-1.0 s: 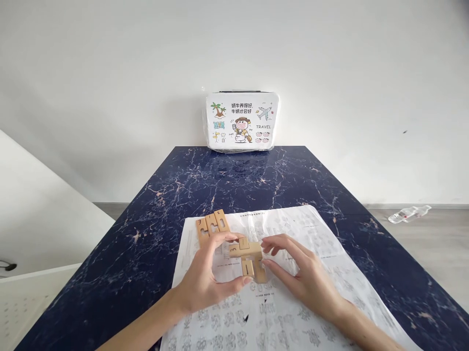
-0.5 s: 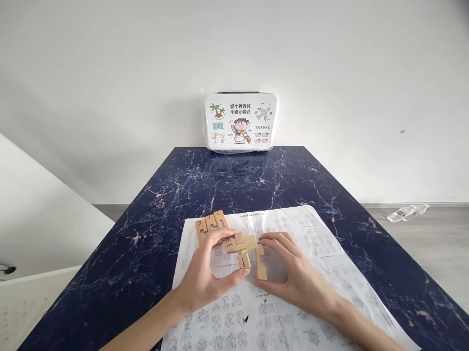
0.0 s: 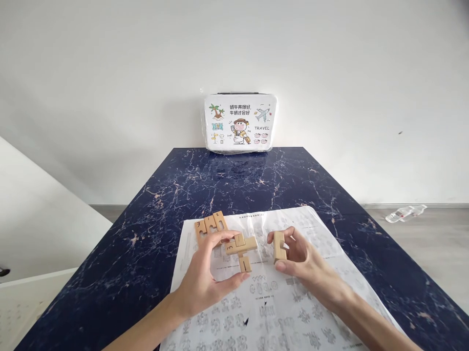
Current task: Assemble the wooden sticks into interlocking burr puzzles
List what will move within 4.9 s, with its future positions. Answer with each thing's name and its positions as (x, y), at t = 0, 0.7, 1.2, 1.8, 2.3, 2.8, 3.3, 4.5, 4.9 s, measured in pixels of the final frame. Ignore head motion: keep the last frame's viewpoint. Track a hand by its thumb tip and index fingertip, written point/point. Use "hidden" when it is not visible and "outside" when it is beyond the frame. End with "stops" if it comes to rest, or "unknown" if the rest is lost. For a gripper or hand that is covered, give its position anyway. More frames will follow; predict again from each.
pale notched wooden stick marked 1: (243, 253) (243, 252) (240, 249) (244, 253) (247, 259) (248, 262) (250, 268) (256, 274) (265, 250)
pale notched wooden stick marked 2: (279, 247) (274, 252) (262, 255) (266, 256) (261, 257) (261, 266) (259, 265) (256, 279) (267, 247)
pale notched wooden stick marked 3: (241, 246) (242, 244) (238, 242) (241, 245) (245, 251) (246, 253) (246, 258) (254, 271) (262, 247)
left hand: (245, 272)/(235, 236) (246, 272)/(234, 235) (244, 266)/(232, 233) (246, 272)/(235, 238) (249, 278)/(240, 242) (250, 283)/(240, 252) (254, 285)/(248, 260) (258, 299)/(252, 262) (250, 277)/(239, 239)
right hand: (276, 263)/(280, 247) (268, 254)/(265, 245) (273, 246)/(268, 257) (261, 261)/(255, 254) (261, 261)/(272, 271) (269, 268)/(262, 260) (264, 272)/(264, 253) (266, 265)/(270, 286) (276, 241)/(282, 272)

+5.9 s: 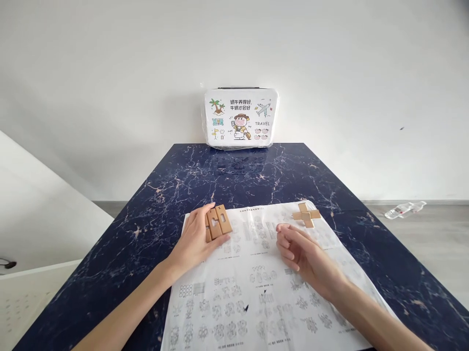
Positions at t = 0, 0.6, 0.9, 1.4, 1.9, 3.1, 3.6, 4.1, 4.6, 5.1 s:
flat brown notched wooden piece marked 3: (207, 228) (210, 230) (214, 237) (223, 251) (224, 250) (235, 238) (222, 219) (232, 219) (248, 235) (246, 233)
flat brown notched wooden piece marked 1: (215, 223) (218, 228) (237, 255) (234, 249) (236, 251) (240, 250) stops
flat brown slotted wooden piece marked 2: (224, 219) (227, 224) (248, 249) (246, 248) (249, 249) (258, 242) (264, 233) (265, 235) (266, 232) (263, 230)
left hand: (229, 235)/(217, 206) (234, 241)/(227, 210) (260, 278)/(254, 230) (238, 292)/(239, 227) (235, 283)/(238, 225) (243, 261)/(235, 217) (225, 227)/(225, 220) (223, 220)/(225, 213) (236, 235)/(243, 229) (234, 235)/(241, 229)
right hand: (281, 225)/(280, 235) (268, 241)/(270, 255) (265, 244)/(267, 257) (260, 264)/(261, 267) (254, 271)/(249, 234) (256, 263)/(260, 233) (265, 248)/(265, 222) (271, 237)/(264, 224) (271, 233)/(262, 227) (272, 241)/(261, 215)

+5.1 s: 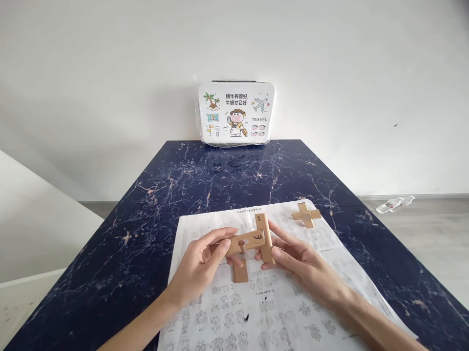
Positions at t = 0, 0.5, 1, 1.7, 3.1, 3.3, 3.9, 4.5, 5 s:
flat brown notched wooden piece marked 3: (245, 242) (244, 245) (247, 251) (252, 246) (258, 254) (262, 254) (264, 256) (227, 221) (224, 218)
flat brown notched wooden piece marked 1: (240, 264) (240, 264) (240, 264) (240, 264) (240, 264) (240, 264) (240, 264) (240, 264) (257, 271)
flat brown slotted wooden piece marked 2: (265, 239) (263, 241) (262, 250) (267, 244) (251, 261) (254, 260) (255, 262) (223, 226) (221, 226)
left hand: (232, 242)/(239, 235) (234, 245)/(241, 238) (239, 248)/(244, 240) (243, 247)/(252, 246) (252, 258)/(257, 264) (252, 258)/(261, 255) (247, 257)/(259, 250) (220, 226)/(224, 236) (226, 229)/(233, 234)
right hand: (273, 248)/(260, 219) (266, 257)/(260, 225) (265, 263)/(254, 227) (272, 253)/(258, 228) (258, 269)/(256, 290) (263, 271)/(253, 280) (263, 278)/(248, 266) (252, 291)/(242, 273) (253, 290)/(252, 252)

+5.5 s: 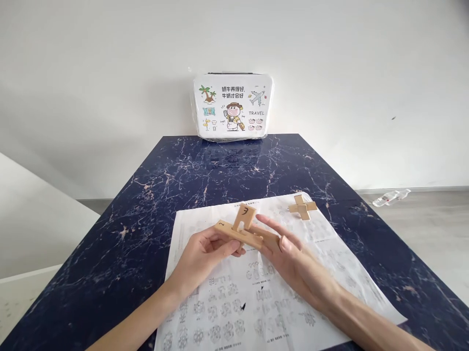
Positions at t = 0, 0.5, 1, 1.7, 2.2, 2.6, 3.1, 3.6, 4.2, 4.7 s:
flat brown notched wooden piece marked 3: (243, 223) (240, 227) (249, 240) (247, 239) (247, 236) (246, 237) (251, 239) (256, 242) (259, 240) (311, 242)
flat brown notched wooden piece marked 1: (258, 242) (259, 246) (256, 258) (255, 256) (256, 251) (256, 251) (255, 251) (256, 251) (259, 250) (310, 247)
flat brown slotted wooden piece marked 2: (234, 232) (234, 236) (237, 245) (243, 245) (243, 243) (243, 245) (247, 246) (254, 246) (255, 244) (310, 244)
left hand: (238, 239)/(242, 236) (242, 244)/(243, 240) (251, 253)/(252, 251) (249, 255)/(252, 259) (247, 251)/(239, 233) (245, 254)/(240, 238) (241, 255)/(242, 222) (246, 259)/(244, 219) (248, 259)/(241, 218) (249, 260)/(240, 220)
right hand: (283, 234)/(260, 217) (259, 275)/(257, 220) (254, 281)/(259, 227) (250, 281)/(259, 223) (256, 273)/(257, 223) (253, 276)/(256, 227) (252, 276)/(256, 226) (254, 273)/(260, 227) (257, 269)/(262, 225) (303, 270)/(313, 217)

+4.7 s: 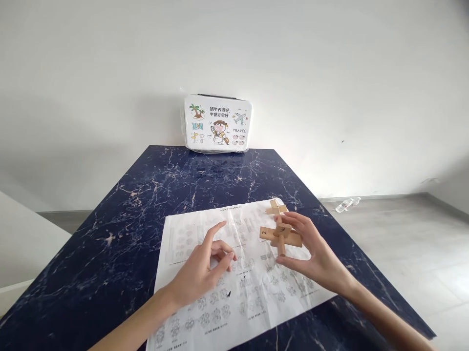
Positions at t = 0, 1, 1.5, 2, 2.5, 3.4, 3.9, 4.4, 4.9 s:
pale notched wooden stick marked 1: (276, 207) (276, 207) (276, 207) (258, 213) (233, 249) (233, 248) (233, 250) (237, 256) (234, 257)
pale notched wooden stick marked 2: (277, 208) (277, 208) (277, 208) (259, 212) (229, 245) (231, 242) (232, 247) (237, 255) (237, 254)
pale notched wooden stick marked 3: (276, 210) (276, 210) (276, 210) (258, 214) (232, 246) (237, 246) (236, 249) (239, 257) (238, 254)
flat brown notched wooden piece marked 3: (282, 235) (298, 224) stops
flat brown notched wooden piece marked 1: (281, 238) (298, 224) stops
flat brown slotted wooden piece marked 2: (281, 236) (300, 224) stops
left hand: (235, 253)/(227, 222) (230, 249)/(231, 232) (229, 248)/(231, 235) (226, 239)/(226, 232) (232, 250)/(238, 235) (243, 268)/(240, 234) (237, 255)/(245, 243) (242, 272)/(239, 234) (242, 272)/(238, 234)
right hand: (276, 256)/(283, 216) (274, 283)/(264, 270) (266, 225)/(278, 208) (258, 217)/(259, 217) (245, 257)/(242, 264) (244, 252)/(244, 248) (246, 253)/(240, 245) (235, 284)/(232, 235) (237, 276)/(233, 239)

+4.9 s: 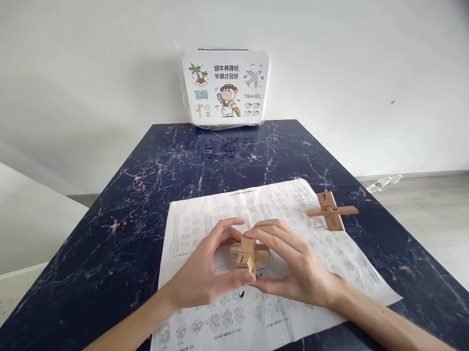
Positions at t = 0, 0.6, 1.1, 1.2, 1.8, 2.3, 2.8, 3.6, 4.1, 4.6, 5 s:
pale notched wooden stick marked 1: (245, 259) (243, 261) (242, 256) (242, 256) (241, 258) (234, 234) (243, 247) (230, 237) (225, 254) (190, 231) (167, 216)
pale notched wooden stick marked 2: (249, 255) (250, 259) (245, 254) (246, 253) (253, 260) (257, 228) (255, 227) (255, 227) (231, 250) (196, 226) (173, 210)
pale notched wooden stick marked 3: (251, 253) (252, 257) (249, 252) (249, 252) (249, 255) (234, 227) (249, 241) (267, 228) (237, 247) (186, 207) (179, 203)
left hand: (256, 278)/(250, 225) (253, 278)/(250, 230) (243, 265)/(245, 225) (243, 267)/(246, 225) (249, 266)/(249, 225) (244, 251)/(230, 208) (255, 264)/(239, 217) (243, 252)/(235, 216) (249, 257)/(249, 228) (196, 206)/(190, 194) (243, 255)/(248, 228)
right hand: (249, 279)/(243, 236) (249, 282)/(244, 237) (257, 259)/(253, 247) (258, 259)/(253, 247) (255, 271)/(248, 238) (256, 239)/(256, 208) (263, 244)/(255, 246) (268, 217)/(267, 211) (260, 244)/(245, 235) (258, 243)/(248, 242) (258, 241)/(247, 242)

